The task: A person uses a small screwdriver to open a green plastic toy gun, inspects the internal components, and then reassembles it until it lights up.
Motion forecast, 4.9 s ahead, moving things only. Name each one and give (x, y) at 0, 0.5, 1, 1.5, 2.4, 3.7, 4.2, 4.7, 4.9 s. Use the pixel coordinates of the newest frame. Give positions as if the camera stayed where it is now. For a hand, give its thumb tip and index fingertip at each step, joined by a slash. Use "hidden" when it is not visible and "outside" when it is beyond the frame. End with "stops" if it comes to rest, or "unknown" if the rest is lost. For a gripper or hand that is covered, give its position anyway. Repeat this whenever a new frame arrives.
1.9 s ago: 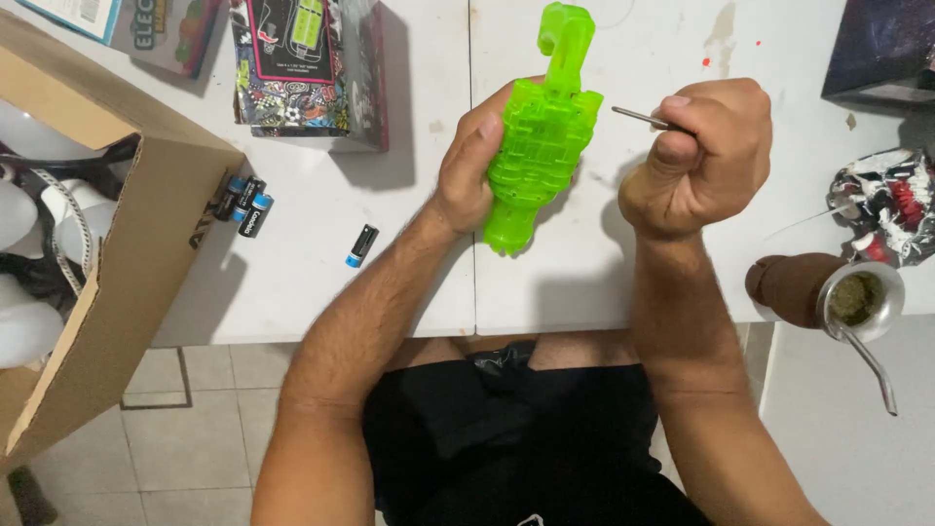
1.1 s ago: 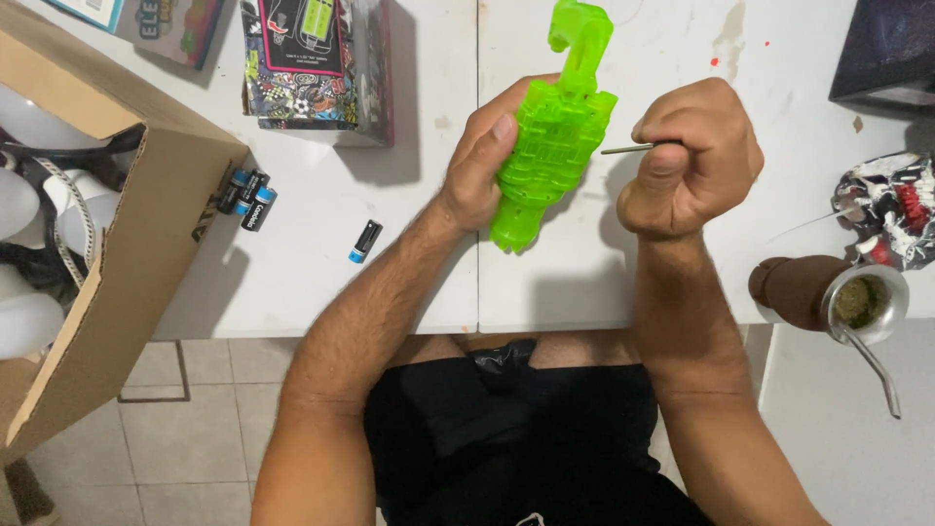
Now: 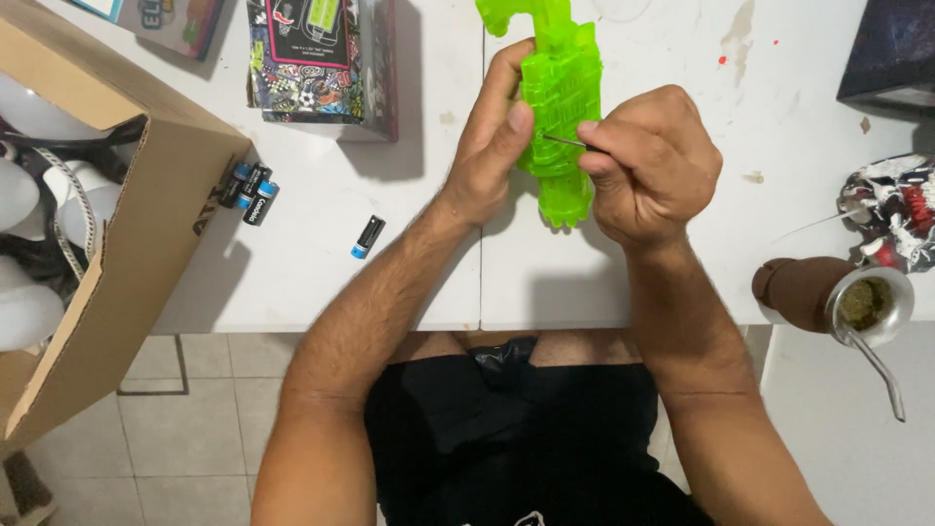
green plastic toy gun: (561, 105) (548, 106) (532, 96) (534, 97) (537, 103) (539, 112) stops
small screwdriver: (581, 143) (569, 131) (573, 146) (573, 157) (574, 139) (569, 126) (576, 121) stops
left hand: (527, 110)/(555, 50) (515, 108)/(545, 53) (497, 108)/(527, 49) (505, 105)/(531, 56) (504, 94)/(538, 50) (508, 74)/(537, 58) (513, 79)/(541, 60) (516, 85)/(538, 54) (519, 91)/(539, 57)
right hand: (589, 156)/(584, 131) (588, 141)/(586, 113) (592, 136)/(604, 168) (585, 154)/(601, 186) (577, 139)/(588, 147) (581, 144)/(581, 116) (609, 117)/(589, 108) (618, 114)/(611, 143) (606, 96)/(612, 142)

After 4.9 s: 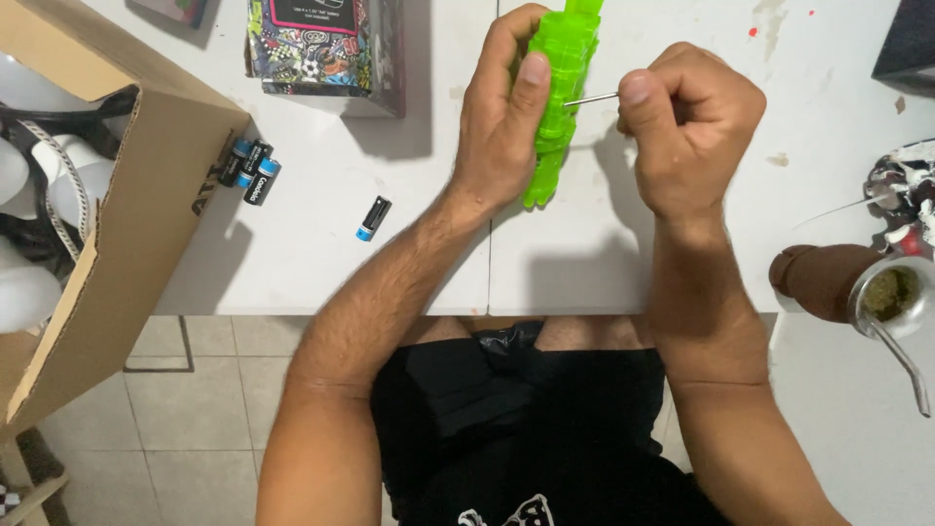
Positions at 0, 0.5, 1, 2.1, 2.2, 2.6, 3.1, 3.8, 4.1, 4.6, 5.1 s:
green plastic toy gun: (562, 85) (554, 82) (554, 77) (556, 78) (556, 79) (551, 74) (553, 79) (552, 77) (548, 72) (553, 79) (556, 80)
left hand: (536, 61)/(558, 24) (522, 44)/(547, 21) (521, 44)/(547, 22) (527, 52)/(553, 28) (526, 52)/(549, 29) (516, 43)/(542, 26) (521, 48)/(548, 28) (521, 49)/(545, 22) (514, 39)/(538, 18) (523, 51)/(548, 20) (527, 52)/(554, 22)
right hand: (630, 69)/(633, 120) (615, 98)/(613, 87) (613, 95)/(611, 91) (617, 100)/(620, 131) (611, 99)/(615, 118) (616, 80)/(608, 89) (620, 95)/(621, 118) (607, 103)/(604, 107) (614, 91)/(617, 89) (627, 95)/(621, 126) (619, 102)/(618, 115)

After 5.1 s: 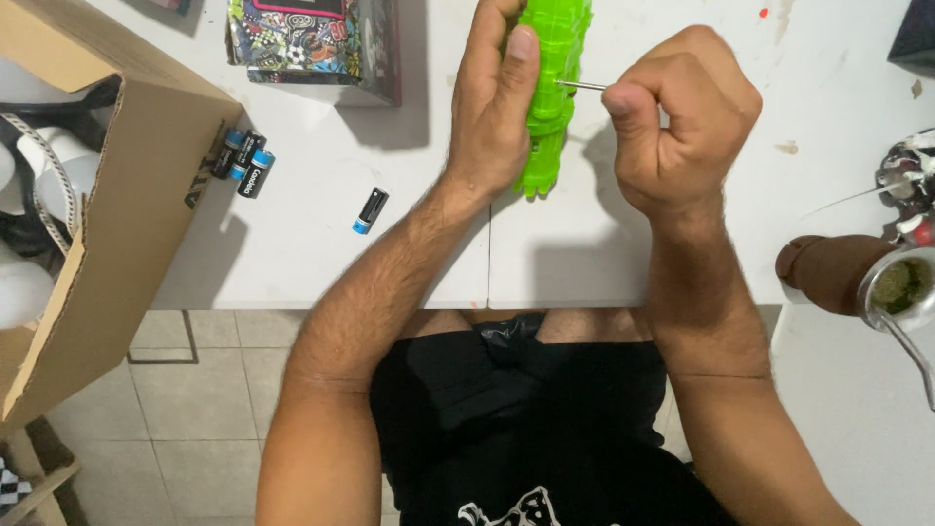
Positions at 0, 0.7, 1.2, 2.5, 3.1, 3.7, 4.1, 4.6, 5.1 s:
small screwdriver: (598, 88) (603, 91) (600, 90) (598, 84) (595, 83) (614, 76) (606, 91) (601, 91) (591, 86)
right hand: (621, 87)/(620, 101) (630, 82)/(629, 109) (625, 83)/(634, 114) (624, 79)/(620, 98) (604, 87)/(607, 79) (608, 79)/(625, 67) (629, 79)/(639, 112) (622, 81)/(635, 116) (604, 87)/(609, 90)

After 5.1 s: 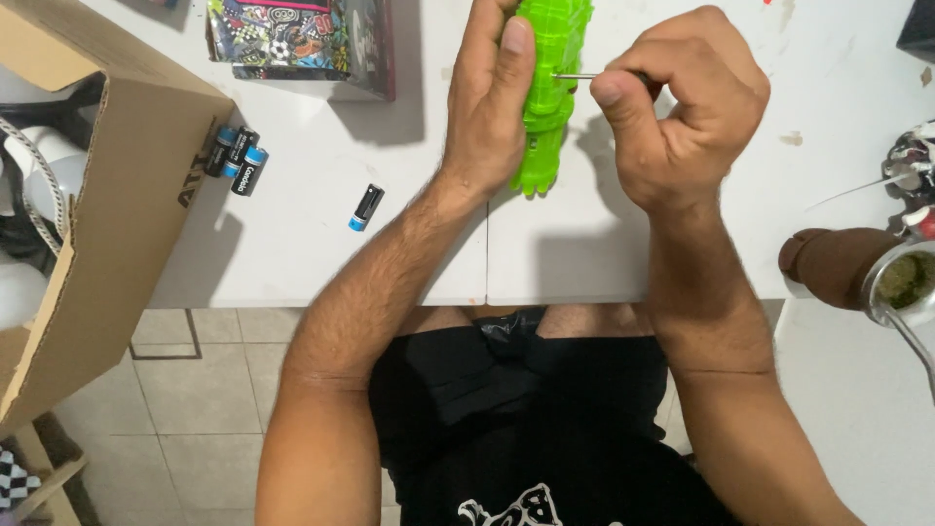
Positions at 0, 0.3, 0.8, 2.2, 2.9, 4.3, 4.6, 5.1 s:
green plastic toy gun: (552, 58) (547, 52) (547, 54) (563, 39) (543, 28) (525, 47) (523, 50) (511, 50)
small screwdriver: (590, 76) (589, 74) (605, 85) (605, 181) (605, 181) (605, 181) (595, 173) (584, 173)
left hand: (517, 26)/outside (509, 19)/outside (509, 20)/outside (569, 50)/outside (549, 48)/outside (523, 25)/(507, 8) (519, 48)/outside (491, 35)/outside
right hand: (603, 77)/(608, 80) (604, 57)/(596, 90) (637, 65)/(638, 87) (585, 82)/(567, 26) (560, 81)/(535, 30) (599, 75)/(595, 36) (583, 195)/(609, 179) (597, 176)/(601, 185)

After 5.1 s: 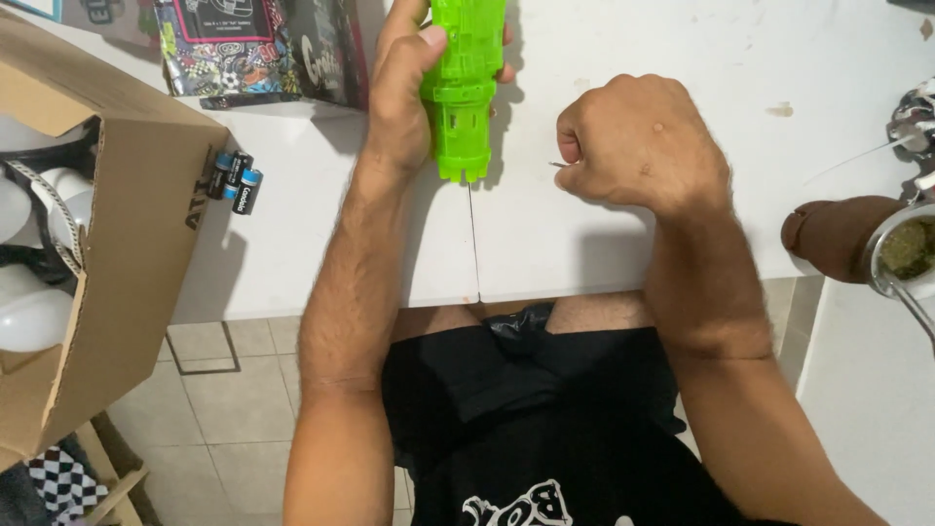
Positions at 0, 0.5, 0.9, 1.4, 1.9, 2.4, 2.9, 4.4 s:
green plastic toy gun: (467, 51) (460, 47) (462, 45) (468, 47) (465, 52) (482, 67) (486, 68) (460, 67)
small screwdriver: (562, 164) (561, 145) hidden hidden hidden (575, 55) (544, 57) (532, 101)
left hand: (443, 39)/outside (434, 34)/(470, 7) (435, 30)/(464, 5) (438, 31)/(475, 4) (437, 32)/(473, 3) (442, 44)/(496, 25) (460, 52)/(499, 17) (478, 100)/outside
right hand: (577, 166)/(584, 174) (581, 142)/(577, 151) (572, 150)/(572, 154) (565, 142)/(566, 152) (562, 77)/(564, 71) (564, 58)/(567, 42) (565, 59)/(558, 18) (537, 112)/(552, 108)

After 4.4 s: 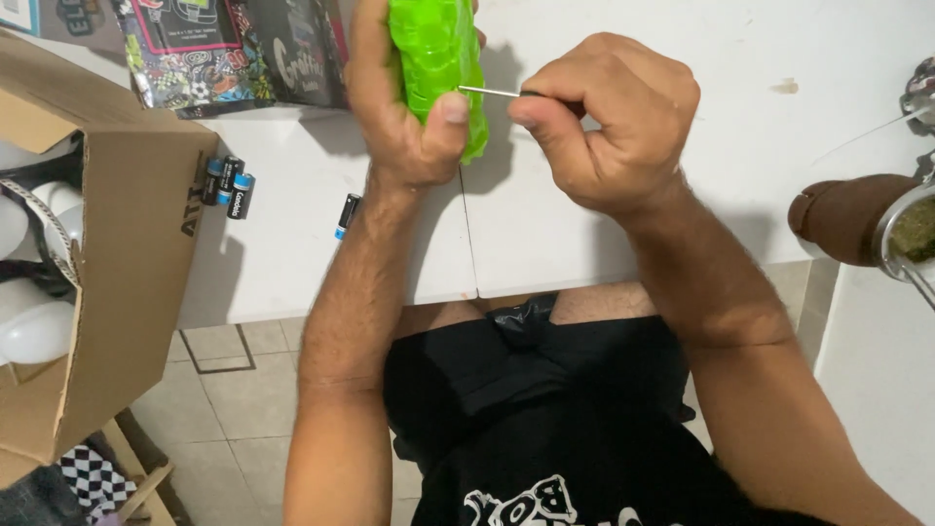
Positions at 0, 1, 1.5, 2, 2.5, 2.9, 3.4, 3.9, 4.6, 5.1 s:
green plastic toy gun: (437, 61) (434, 77) (428, 140) (426, 155) (427, 143) (426, 143) (426, 141) (425, 141) (412, 123) (417, 134)
small screwdriver: (510, 94) (520, 147) (541, 177) (536, 183) (538, 180) (538, 179) (539, 177) (539, 177) (524, 166) (538, 171)
left hand: (456, 95)/outside (460, 162)/(398, 24) (495, 211)/(414, 88) (422, 94)/(473, 98) (492, 210)/(416, 81) (494, 209)/(417, 78) (494, 214)/(419, 77) (499, 204)/(435, 82) (483, 198)/(394, 72) (493, 206)/(401, 72)
right hand: (516, 105)/(535, 100) (543, 146)/(556, 152) (568, 154)/(575, 181) (558, 160)/(571, 188) (562, 158)/(570, 185) (563, 153)/(571, 180) (564, 140)/(574, 185) (562, 148)/(573, 183) (532, 160)/(534, 148) (558, 167)/(551, 149)

